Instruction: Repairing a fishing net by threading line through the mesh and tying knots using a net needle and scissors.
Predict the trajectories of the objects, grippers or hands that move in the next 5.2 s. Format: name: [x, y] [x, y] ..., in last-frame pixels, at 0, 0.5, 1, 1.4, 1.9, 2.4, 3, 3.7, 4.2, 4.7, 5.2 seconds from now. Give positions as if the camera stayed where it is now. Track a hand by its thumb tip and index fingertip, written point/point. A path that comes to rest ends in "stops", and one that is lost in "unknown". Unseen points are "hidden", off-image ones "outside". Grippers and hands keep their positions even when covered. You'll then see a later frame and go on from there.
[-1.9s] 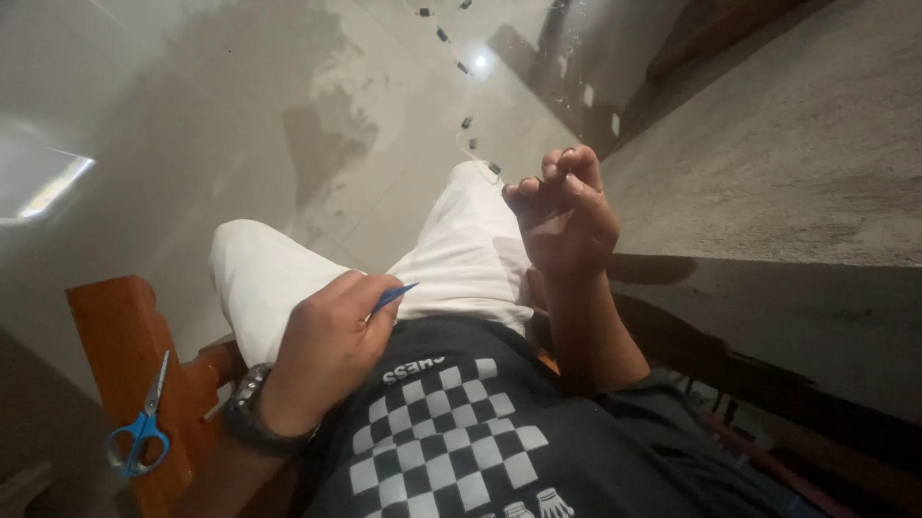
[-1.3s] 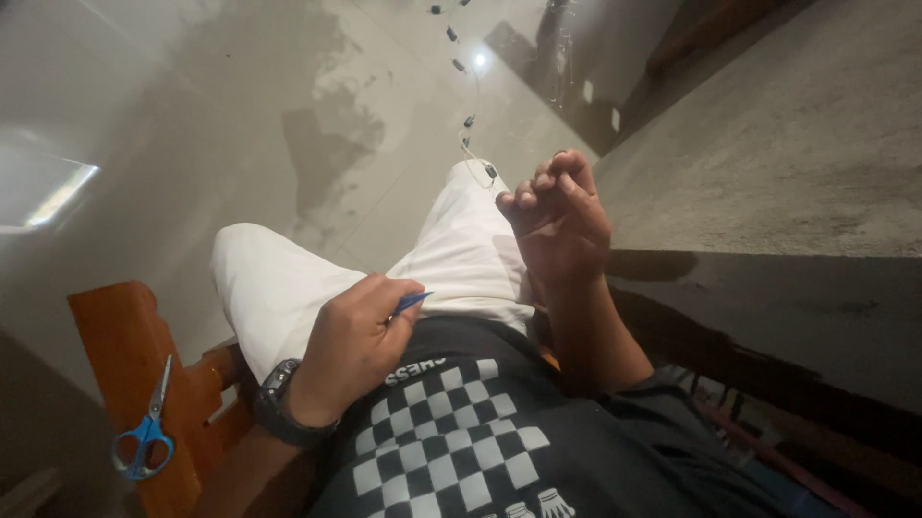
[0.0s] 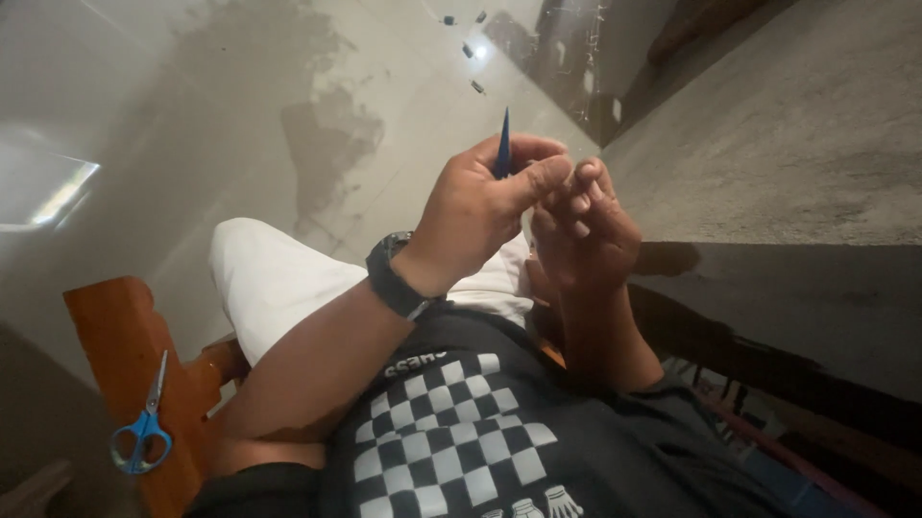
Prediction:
blue net needle: [501, 167] [474, 193] [473, 165] [509, 163] [474, 180] [468, 202] [467, 199] [473, 197] [450, 193] [338, 259] [329, 255]
fishing net with weighted line: [565, 167] [537, 181] [545, 185] [545, 192] [547, 188] [546, 189] [550, 187] [550, 181] [549, 177] [554, 171] [555, 170]
left hand: [574, 164]/[567, 159] [529, 183]/[528, 187] [520, 141]/[526, 143] [567, 146]/[566, 168] [534, 178]/[534, 180] [528, 197]/[527, 192] [521, 189]/[521, 197] [527, 187]/[523, 195] [477, 186]/[491, 183] [311, 232]/[358, 232] [314, 239]/[339, 228]
right hand: [597, 189]/[595, 168] [610, 187]/[609, 169] [621, 191]/[618, 174] [608, 195]/[607, 181] [622, 193]/[618, 180] [624, 192]/[622, 176] [621, 198]/[620, 181] [618, 191]/[614, 172] [615, 179]/[612, 158] [605, 170]/[603, 160] [612, 169]/[613, 160]

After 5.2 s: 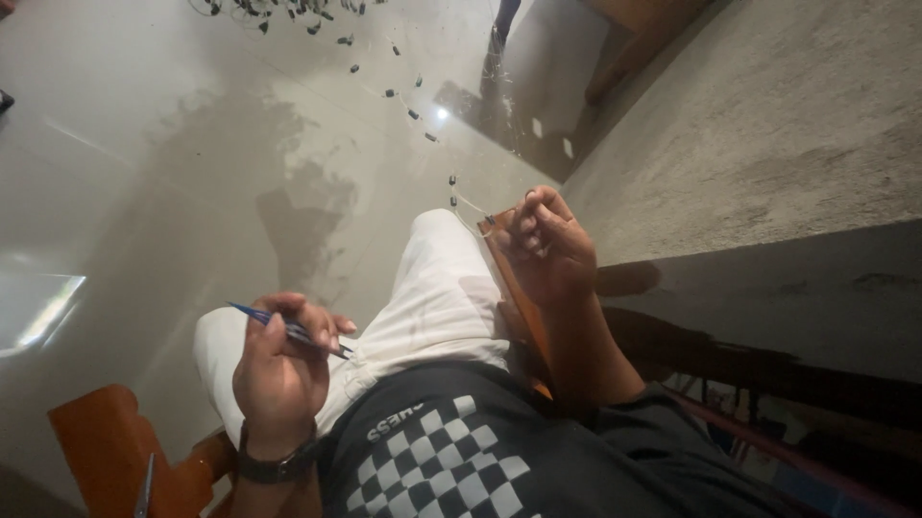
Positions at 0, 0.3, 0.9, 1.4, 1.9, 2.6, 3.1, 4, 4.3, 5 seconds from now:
blue net needle: [292, 329] [276, 306] [457, 229] [497, 206] [520, 219] [469, 304] [496, 320] [500, 372] [514, 358] [516, 303]
fishing net with weighted line: [488, 219] [492, 218] [503, 224] [509, 229] [525, 230] [500, 228] [501, 226] stops
left hand: [276, 318]/[299, 304] [260, 301]/[259, 262] [448, 232]/[459, 227] [467, 205]/[470, 219] [510, 222]/[511, 218] [470, 329]/[466, 306] [492, 286]/[486, 259] [500, 327]/[499, 295] [514, 320]/[506, 286] [511, 281]/[507, 238]
right hand: [539, 210]/[535, 203] [542, 211]/[538, 201] [565, 216]/[559, 201] [566, 221]/[568, 208] [561, 224]/[563, 217] [542, 227]/[541, 227] [546, 231]/[551, 228] [552, 233]/[549, 235] [555, 230]/[554, 234] [565, 232]/[564, 233]

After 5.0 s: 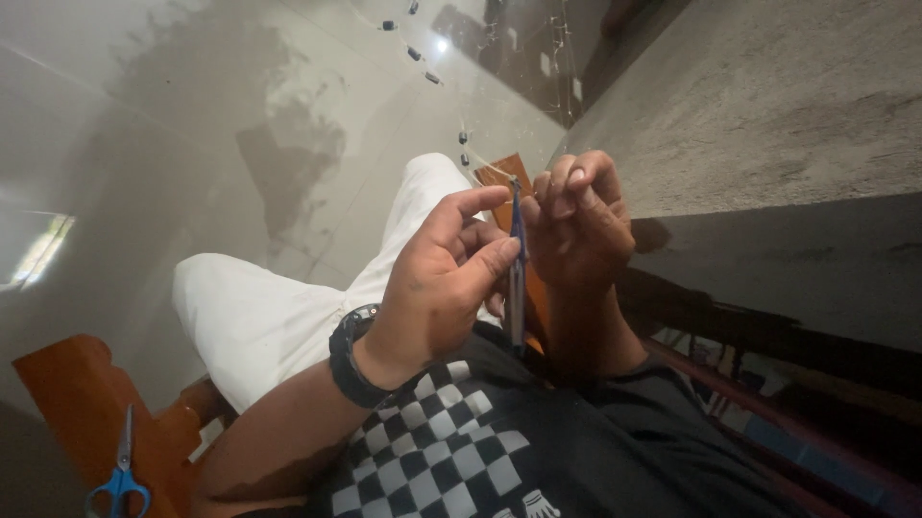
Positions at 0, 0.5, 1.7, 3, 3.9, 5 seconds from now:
blue net needle: [517, 270] [507, 247] [363, 301] [400, 379] [381, 375] [367, 351]
fishing net with weighted line: [513, 180] [514, 181] [485, 168] [484, 165] [476, 178] [473, 183]
left hand: [513, 246]/[511, 196] [504, 232]/[495, 180] [395, 307]/[397, 264] [399, 381]/[423, 367] [391, 380]/[406, 363] [391, 348]/[402, 333]
right hand: [579, 191]/[578, 193] [579, 191]/[577, 189] [563, 185]/[565, 174] [560, 171]/[562, 158] [595, 188]/[556, 161] [556, 191]/[531, 182]

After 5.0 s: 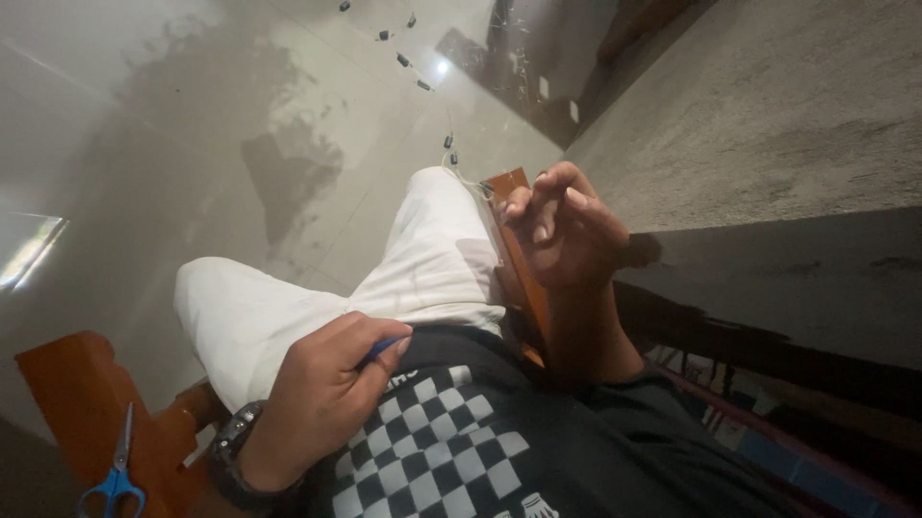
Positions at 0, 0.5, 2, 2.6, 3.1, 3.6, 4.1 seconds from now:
blue net needle: [379, 348] [379, 349] [431, 350] [449, 353] [438, 320] [522, 172] [544, 164]
fishing net with weighted line: [487, 189] [485, 189] [497, 192] [500, 194] [541, 192] [557, 183] [567, 178]
left hand: [403, 345]/[413, 331] [402, 348]/[415, 335] [441, 351]/[452, 337] [443, 354]/[458, 337] [440, 326]/[457, 303] [499, 180]/[529, 145] [541, 177]/[553, 146]
right hand: [565, 198]/[542, 188] [610, 181]/[536, 188] [554, 198]/[557, 153] [547, 197]/[564, 179] [612, 195]/[609, 191] [619, 180]/[621, 183] [625, 176]/[624, 177]

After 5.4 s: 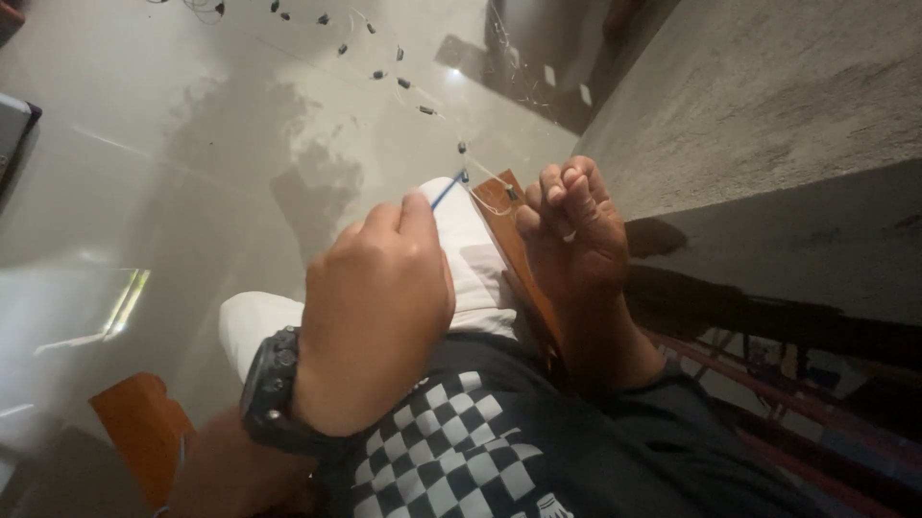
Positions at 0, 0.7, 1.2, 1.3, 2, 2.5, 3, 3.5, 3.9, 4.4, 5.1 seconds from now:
blue net needle: [438, 200] [444, 164] [511, 179] [504, 184] [441, 262] [524, 306] [599, 275] [449, 338] [303, 369] [399, 384] [507, 309]
fishing net with weighted line: [510, 191] [512, 196] [508, 203] [504, 203] [486, 200] [495, 204] [498, 206] [515, 197] [487, 204] stops
left hand: [396, 243]/[414, 248] [425, 176]/[465, 130] [497, 217]/[509, 170] [496, 223]/[493, 180] [435, 277]/[459, 255] [502, 274]/[501, 261] [541, 308]/[542, 294] [429, 376]/[430, 362] [274, 396]/[245, 387] [376, 329]/[398, 299] [505, 272]/[493, 247]
right hand: [573, 181]/[574, 188] [572, 185]/[571, 190] [567, 188]/[567, 200] [568, 196]/[566, 201] [538, 198]/[543, 198] [560, 209]/[559, 218] [569, 216]/[563, 219] [576, 203]/[576, 211] [548, 209]/[551, 218] [548, 206]/[554, 211] [551, 201]/[549, 210]

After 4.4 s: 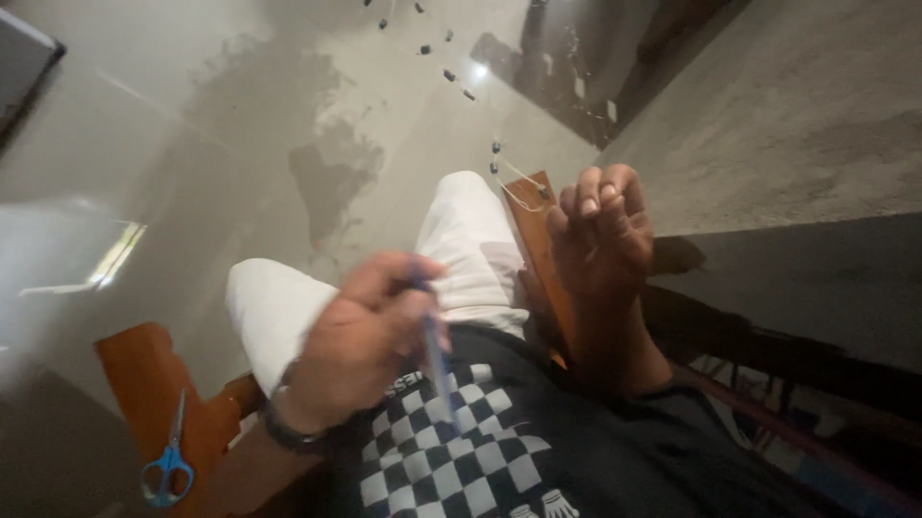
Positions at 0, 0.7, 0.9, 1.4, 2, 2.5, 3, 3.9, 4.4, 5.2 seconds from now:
blue net needle: [435, 357] [547, 299] [546, 272] [467, 214] [370, 382] [461, 267] [439, 310] [407, 378] [390, 397] [278, 360]
fishing net with weighted line: [543, 191] [546, 190] [544, 192] [537, 188] [508, 183] [498, 180] [507, 175] [512, 178] [499, 187] [502, 149]
left hand: [420, 300]/[442, 274] [553, 261]/[538, 236] [536, 240]/[531, 192] [436, 219]/[446, 206] [411, 353]/[432, 353] [487, 256]/[500, 250] [462, 307]/[472, 308] [441, 367]/[454, 363] [426, 386]/[442, 376] [233, 373]/[326, 317]
right hand: [606, 201]/[611, 206] [611, 195]/[608, 204] [610, 196]/[608, 208] [600, 195]/[601, 202] [585, 194]/[587, 196] [582, 196]/[584, 196] [591, 182]/[591, 189] [606, 183]/[607, 187] [594, 189]/[594, 193] [573, 140]/[571, 132]

